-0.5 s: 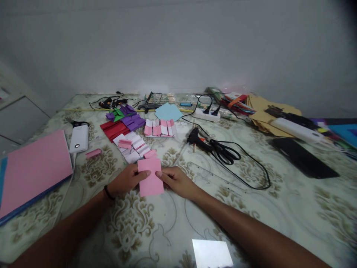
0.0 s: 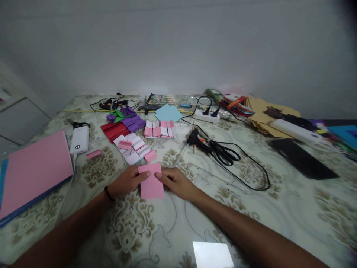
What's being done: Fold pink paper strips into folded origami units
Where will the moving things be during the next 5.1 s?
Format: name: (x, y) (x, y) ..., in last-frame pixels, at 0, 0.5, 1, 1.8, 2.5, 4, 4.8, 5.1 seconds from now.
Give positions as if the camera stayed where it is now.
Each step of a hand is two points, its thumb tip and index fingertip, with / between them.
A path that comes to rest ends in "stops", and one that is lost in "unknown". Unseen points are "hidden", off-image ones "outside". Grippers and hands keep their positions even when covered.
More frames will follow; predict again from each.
pink paper square: (151, 181) (151, 183) (152, 185) (153, 186) (155, 188) (155, 190) stops

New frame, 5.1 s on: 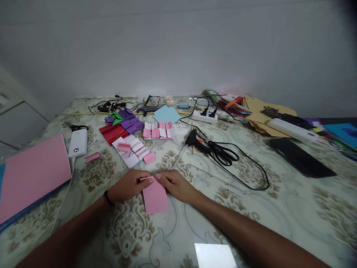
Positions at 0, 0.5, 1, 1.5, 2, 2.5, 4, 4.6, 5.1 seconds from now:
pink paper square: (155, 195) (154, 197) (151, 192) (150, 187) (149, 183) (149, 180) (149, 174) stops
left hand: (153, 179)/(142, 186) (153, 179)/(147, 187) (152, 175)/(145, 184) (150, 170)/(147, 177) (150, 171)/(146, 180) (150, 175)/(146, 183) (152, 174)/(151, 179) (151, 175)/(148, 182) unknown

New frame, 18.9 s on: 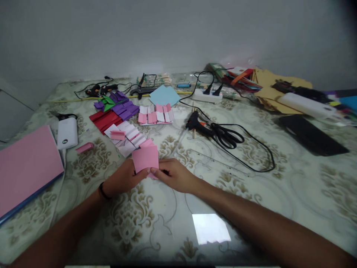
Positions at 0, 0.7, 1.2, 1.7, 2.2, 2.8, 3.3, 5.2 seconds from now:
pink paper square: (146, 161) (146, 161) (146, 161) (146, 160) (146, 160) (146, 161) (147, 160) (146, 177)
left hand: (150, 168)/(145, 173) (149, 168)/(143, 174) (149, 168)/(146, 172) (150, 169)/(144, 173) (150, 169)/(144, 173) (149, 169)/(146, 171) (147, 164)/(138, 172) (147, 171)/(139, 179)
right hand: (151, 170)/(160, 179) (151, 170)/(159, 180) (151, 170)/(160, 180) (151, 170)/(160, 180) (151, 170)/(161, 180) (151, 170)/(160, 179) (151, 169)/(161, 180) (154, 161)/(161, 177)

